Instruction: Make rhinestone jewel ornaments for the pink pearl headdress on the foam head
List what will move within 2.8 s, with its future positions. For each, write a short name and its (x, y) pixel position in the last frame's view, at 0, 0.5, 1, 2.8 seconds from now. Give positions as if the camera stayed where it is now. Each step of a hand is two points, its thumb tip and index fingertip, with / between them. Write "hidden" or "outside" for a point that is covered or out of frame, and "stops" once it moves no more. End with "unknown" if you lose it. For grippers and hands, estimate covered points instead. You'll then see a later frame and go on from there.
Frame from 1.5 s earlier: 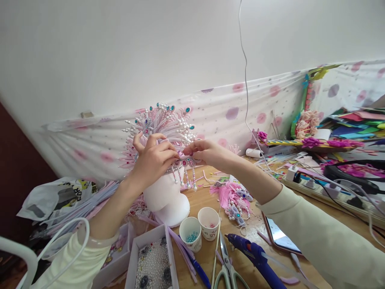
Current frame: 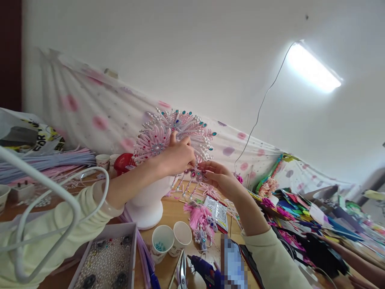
left hand: (190, 164)/(192, 172) (190, 165)/(193, 172) (190, 165)/(193, 171) (132, 150)/(144, 148)
right hand: (201, 176)/(199, 167) (201, 176)/(199, 166) (201, 175)/(200, 165) (266, 212)/(257, 233)

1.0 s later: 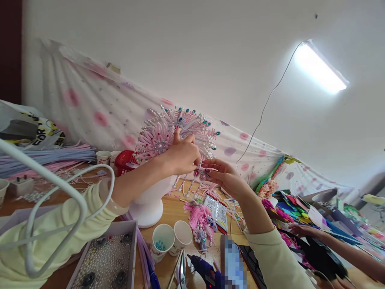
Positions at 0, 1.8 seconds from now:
left hand: (194, 164)/(196, 170) (135, 147)/(147, 145)
right hand: (205, 174)/(203, 164) (274, 214)/(264, 236)

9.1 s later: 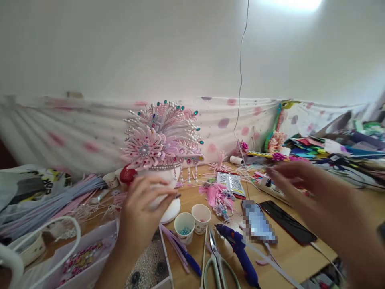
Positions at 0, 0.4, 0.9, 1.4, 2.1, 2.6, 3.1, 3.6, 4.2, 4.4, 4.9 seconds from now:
small pink rhinestone: (179, 195) (178, 160) hidden hidden hidden (176, 159) (176, 159) (176, 159) (176, 159) (176, 159) hidden
left hand: (171, 188)/(174, 193) (177, 154)/(177, 160) (180, 152)/(177, 158) (180, 151)/(177, 156) (175, 151)/(177, 156) (180, 172)/(181, 170) (176, 177)/(178, 163) (176, 178)/(179, 164) (177, 173)/(182, 173) (179, 174)/(184, 174) (169, 184)/(176, 165)

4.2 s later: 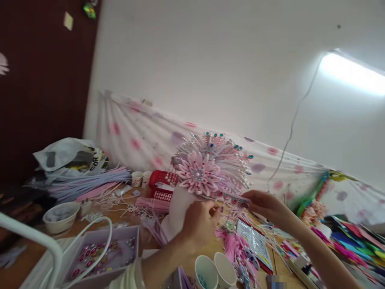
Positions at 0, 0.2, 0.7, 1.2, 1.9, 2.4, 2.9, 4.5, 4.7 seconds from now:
left hand: (218, 209)/(220, 210) (219, 211)/(221, 211) (209, 218)/(219, 201) (214, 215)/(220, 197) (211, 211)/(223, 195) (210, 209)/(221, 194) (208, 209)/(219, 195) (168, 184)/(166, 196) (178, 193)/(178, 189)
right hand: (243, 204)/(239, 201) (241, 204)/(239, 200) (239, 203)/(239, 201) (244, 203)/(240, 201) (246, 203)/(241, 201) (246, 204)/(241, 202) (246, 205)/(242, 203) (226, 225)/(234, 249) (203, 227)/(208, 226)

